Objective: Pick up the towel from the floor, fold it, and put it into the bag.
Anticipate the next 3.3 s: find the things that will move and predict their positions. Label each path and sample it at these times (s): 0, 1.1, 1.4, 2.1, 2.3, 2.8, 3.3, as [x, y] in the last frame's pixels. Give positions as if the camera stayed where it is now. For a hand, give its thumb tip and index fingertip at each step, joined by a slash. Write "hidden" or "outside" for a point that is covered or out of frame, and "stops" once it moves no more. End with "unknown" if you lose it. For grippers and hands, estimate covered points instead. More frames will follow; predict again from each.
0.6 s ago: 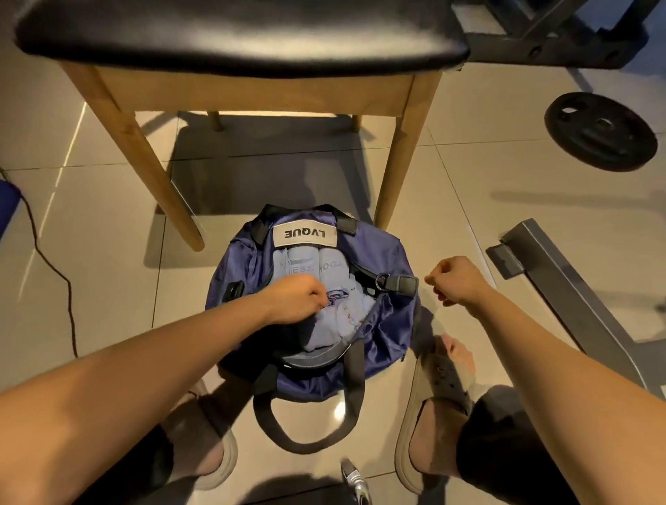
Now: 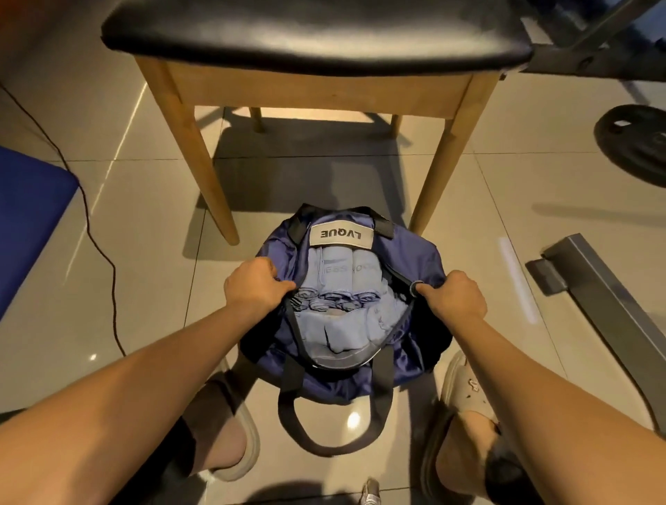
navy blue duffel bag: [343, 307] [355, 300] [355, 300] [350, 299] [350, 298] [345, 298] [343, 298]
left hand: [294, 283]/[270, 287] [249, 248]/[248, 255] [248, 249]/[248, 253] [233, 250]/[227, 263] [230, 246]/[223, 253] [346, 256]/[338, 256] [333, 255]/[324, 260]
right hand: [418, 283]/[444, 291] [278, 257]/[276, 258] [257, 271]/[265, 266] [317, 261]/[331, 264] [361, 264]/[373, 271] [385, 253]/[392, 264] [477, 255]/[484, 259]

